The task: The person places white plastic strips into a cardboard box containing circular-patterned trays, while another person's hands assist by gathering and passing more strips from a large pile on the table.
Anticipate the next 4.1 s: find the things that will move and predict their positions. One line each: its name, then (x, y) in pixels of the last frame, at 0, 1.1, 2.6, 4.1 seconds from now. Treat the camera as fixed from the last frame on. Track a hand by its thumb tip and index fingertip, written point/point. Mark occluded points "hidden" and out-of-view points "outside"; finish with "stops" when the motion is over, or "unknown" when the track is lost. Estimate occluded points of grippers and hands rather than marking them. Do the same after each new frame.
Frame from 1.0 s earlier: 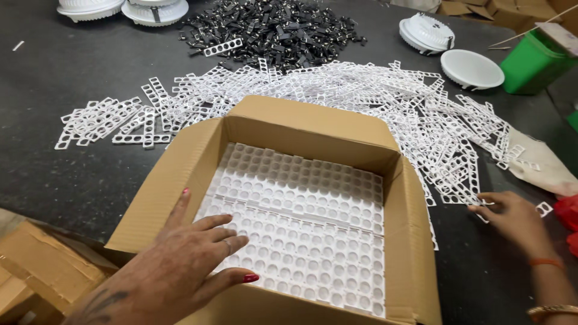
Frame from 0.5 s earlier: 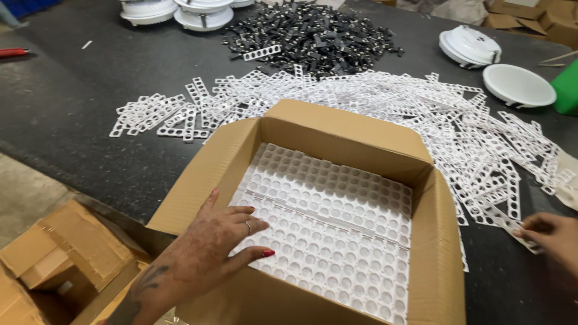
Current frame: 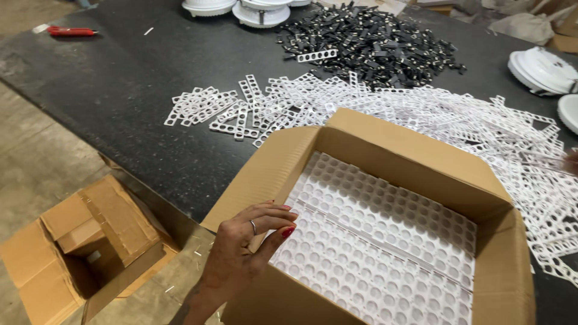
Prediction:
white plastic strip with round holes: (542, 161) (314, 161) (309, 165) (327, 204)
left hand: (288, 231)/(291, 223) (306, 179)/(299, 174) (285, 209)/(285, 202) (302, 215)/(307, 212)
right hand: (509, 171)/(507, 160) (335, 157)/(329, 149) (476, 313)/(454, 279) (445, 295)/(419, 259)

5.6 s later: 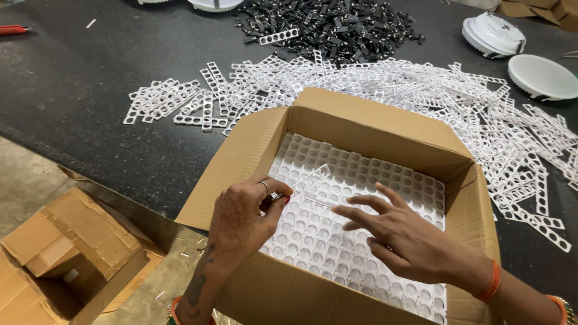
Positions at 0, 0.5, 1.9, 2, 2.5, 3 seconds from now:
white plastic strip with round holes: (309, 181) (308, 180) (302, 166) (299, 166) (304, 158) (466, 242)
left hand: (285, 199)/(289, 196) (284, 198)/(288, 196) (277, 189)/(279, 184) (275, 188)/(278, 183) (278, 187)/(281, 179) (451, 265)/(457, 250)
right hand: (367, 239)/(332, 201) (349, 235)/(313, 196) (303, 218)/(286, 207) (309, 219)/(287, 207) (486, 191)/(472, 163) (486, 240)/(487, 214)

